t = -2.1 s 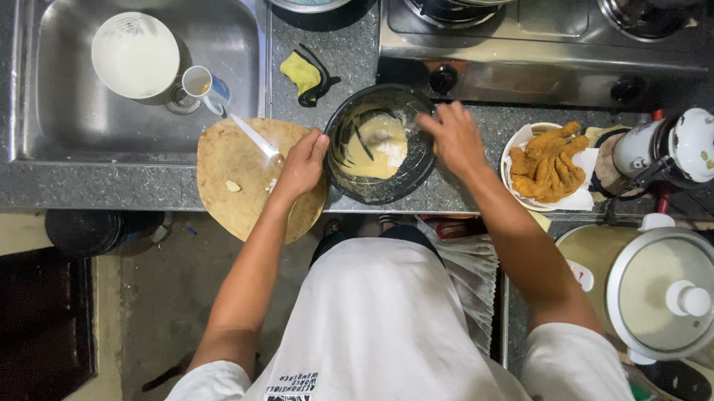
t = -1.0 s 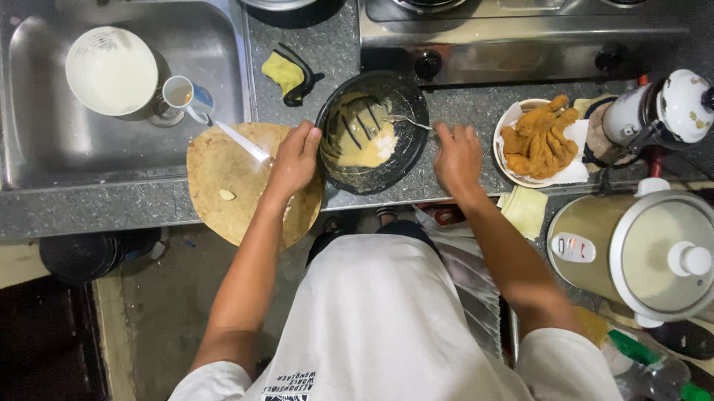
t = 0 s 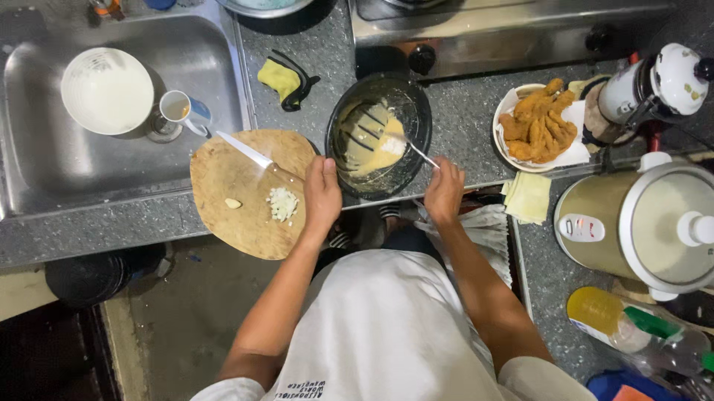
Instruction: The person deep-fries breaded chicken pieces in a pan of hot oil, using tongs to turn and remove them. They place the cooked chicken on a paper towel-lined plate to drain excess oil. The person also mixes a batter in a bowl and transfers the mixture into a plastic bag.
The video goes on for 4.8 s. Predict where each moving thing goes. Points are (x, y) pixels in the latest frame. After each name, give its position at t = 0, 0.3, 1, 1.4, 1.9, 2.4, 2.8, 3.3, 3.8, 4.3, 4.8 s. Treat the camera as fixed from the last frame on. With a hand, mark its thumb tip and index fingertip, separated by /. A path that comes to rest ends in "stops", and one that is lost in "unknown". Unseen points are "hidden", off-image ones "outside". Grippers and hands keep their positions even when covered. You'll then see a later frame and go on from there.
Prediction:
metal spoon: (412, 146) (412, 141) (399, 126) (398, 128) (403, 124) (382, 133) stops
white cloth curtain: (480, 239) (480, 239) (480, 239) (480, 239) (480, 239) (480, 239) (480, 239) (612, 398) (555, 349) (537, 293) (539, 325)
left hand: (329, 160)/(330, 166) (330, 161)/(333, 167) (330, 183)/(335, 194) (333, 187)/(339, 193) (340, 197)/(341, 207) (350, 212)/(350, 220) (368, 267)/(370, 267) (386, 300)/(388, 300) (444, 331)/(451, 321) (470, 310)/(479, 290) (484, 350)/(487, 336)
right hand: (438, 169)/(435, 159) (439, 160)/(436, 150) (433, 140)/(429, 124) (430, 142)/(428, 126) (431, 142)/(444, 117) (430, 200)/(443, 192) (418, 305)/(405, 307) (504, 343)/(514, 354) (479, 308)/(479, 305) (515, 336)/(513, 340) (492, 367)/(493, 365)

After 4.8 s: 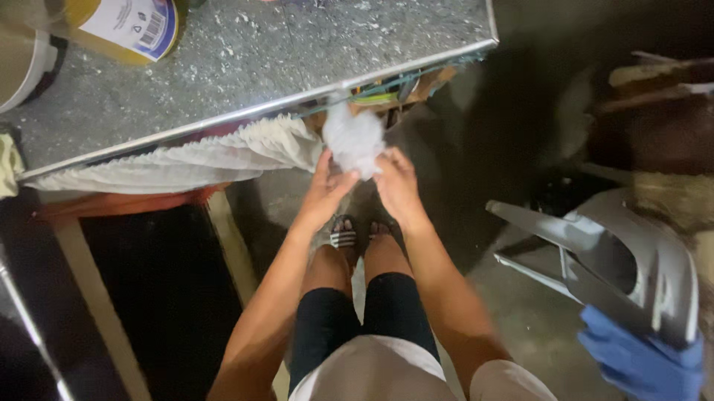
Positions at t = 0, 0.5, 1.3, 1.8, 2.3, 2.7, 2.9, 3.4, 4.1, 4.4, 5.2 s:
translucent plastic bag: (355, 139) (354, 194) (360, 254) (363, 291) (312, 287) (308, 293) (271, 319) (258, 333) (153, 343) (95, 328) outside
left hand: (349, 171)/(339, 152) (317, 187)/(314, 166) (328, 221)/(323, 193) (325, 233)/(328, 221) (268, 224)/(270, 215) (284, 265)/(290, 265) (216, 263)/(225, 251) (234, 285)/(242, 270) (209, 312)/(199, 299) (183, 283)/(165, 276) (157, 254)/(152, 246)
right hand: (380, 154)/(378, 152) (416, 183)/(419, 183) (360, 217)/(357, 212) (362, 241)/(365, 212) (333, 228)/(331, 225) (328, 212)/(319, 216) (317, 265)/(314, 262) (298, 200)/(283, 207) (206, 241)/(191, 246) (153, 234)/(144, 234) outside

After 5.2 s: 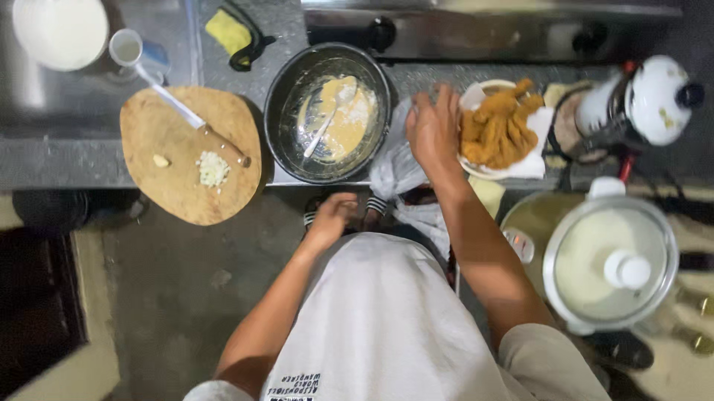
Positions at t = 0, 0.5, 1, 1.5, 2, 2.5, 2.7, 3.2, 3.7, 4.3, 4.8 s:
black mixing bowl: (328, 113) (328, 113) (328, 113) (332, 92) (324, 85) (376, 72) (381, 64) (379, 71) (384, 66) stops
metal spoon: (328, 119) (336, 105) (358, 95) (376, 100) (370, 78) (366, 54) (387, 89) (395, 31) (414, 48) (423, 73) (426, 75)
left hand: (347, 204)/(352, 194) (314, 175)/(319, 177) (310, 162)/(316, 162) (285, 123)/(290, 125) (252, 98)/(262, 105) (302, 32)/(305, 60) (307, 16)/(306, 46) (318, 19)/(313, 49) (323, 17)/(315, 47) stops
right hand: (410, 115)/(413, 98) (320, 135)/(322, 134) (314, 123)/(313, 118) (404, 99)/(399, 82) (415, 84)/(402, 68) (415, 67)/(386, 46) (431, 84)/(406, 77) (443, 46)/(412, 32) (459, 68)/(435, 56) (447, 85)/(435, 76) (456, 95)/(441, 80)

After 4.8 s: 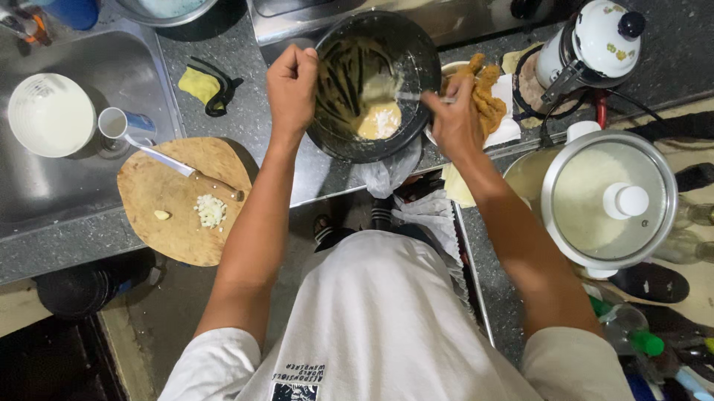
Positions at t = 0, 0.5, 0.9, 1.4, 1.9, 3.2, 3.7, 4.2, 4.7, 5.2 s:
black mixing bowl: (373, 87) (374, 87) (377, 82) (379, 85) (379, 79) (387, 85) (385, 78) (386, 78) (387, 80) (384, 89)
metal spoon: (409, 96) (414, 88) (415, 99) (411, 101) (410, 77) (423, 107) (417, 111) (409, 99) (416, 90) (422, 123)
left hand: (312, 50)/(307, 77) (317, 51)/(312, 76) (336, 53)/(324, 80) (357, 73)/(340, 93) (364, 81)/(347, 97) (363, 85)/(347, 98) (356, 77)/(339, 94) (358, 79)/(340, 97) (359, 86)/(342, 100) (358, 93)/(341, 107)
right hand: (440, 110)/(424, 98) (449, 104)/(435, 89) (442, 118)/(431, 103) (448, 121)/(435, 107) (447, 96)/(440, 85) (459, 122)/(445, 114) (456, 120)/(441, 118) (438, 111)/(427, 106) (449, 106)/(438, 101) (457, 133)/(446, 125)

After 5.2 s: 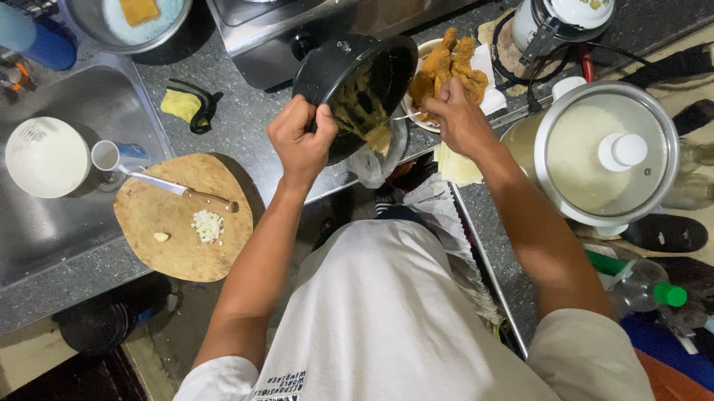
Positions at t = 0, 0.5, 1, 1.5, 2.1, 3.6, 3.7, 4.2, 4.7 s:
black mixing bowl: (355, 95) (361, 95) (369, 89) (366, 92) (368, 91) (367, 91) (366, 91) stops
metal spoon: (404, 117) (412, 122) (409, 117) (406, 54) (406, 104) (373, 122) (360, 127) (382, 129) (353, 135)
left hand: (324, 106)/(311, 124) (323, 101)/(312, 123) (327, 95)/(319, 119) (328, 91)/(320, 116) (335, 93)/(324, 117) (321, 98)/(320, 125) stops
right hand: (442, 118)/(429, 113) (447, 122)/(440, 121) (447, 114)/(432, 107) (439, 74)/(425, 56) (428, 120)/(422, 109) (380, 143)/(384, 145) (368, 145)/(372, 146) (389, 145)/(391, 144) (364, 153)/(367, 148)

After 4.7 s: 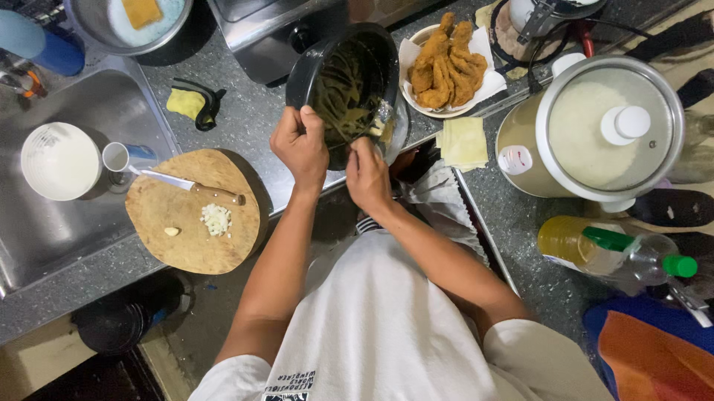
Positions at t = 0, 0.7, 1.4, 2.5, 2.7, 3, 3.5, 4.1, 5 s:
black mixing bowl: (341, 95) (341, 92) (341, 89) (340, 92) (336, 90) (333, 90) (333, 93) (351, 105) (369, 98)
metal spoon: (340, 136) (332, 138) (336, 138) (346, 152) (370, 138) (354, 139) (365, 131) (403, 96) (406, 112)
left hand: (307, 107)/(301, 133) (303, 107)/(300, 135) (301, 105)/(301, 131) (299, 108)/(300, 135) (295, 108)/(295, 136) (291, 108)/(291, 136) (293, 109)/(293, 137) (303, 107)/(297, 133) (333, 111)/(317, 128)
right hand: (353, 152)/(355, 147) (347, 157)/(349, 153) (353, 155)/(358, 154) (359, 167)/(363, 165) (370, 160)/(373, 158) (370, 153)/(373, 149) (373, 154)/(377, 150) (423, 110)/(425, 111) (426, 114)/(428, 117)

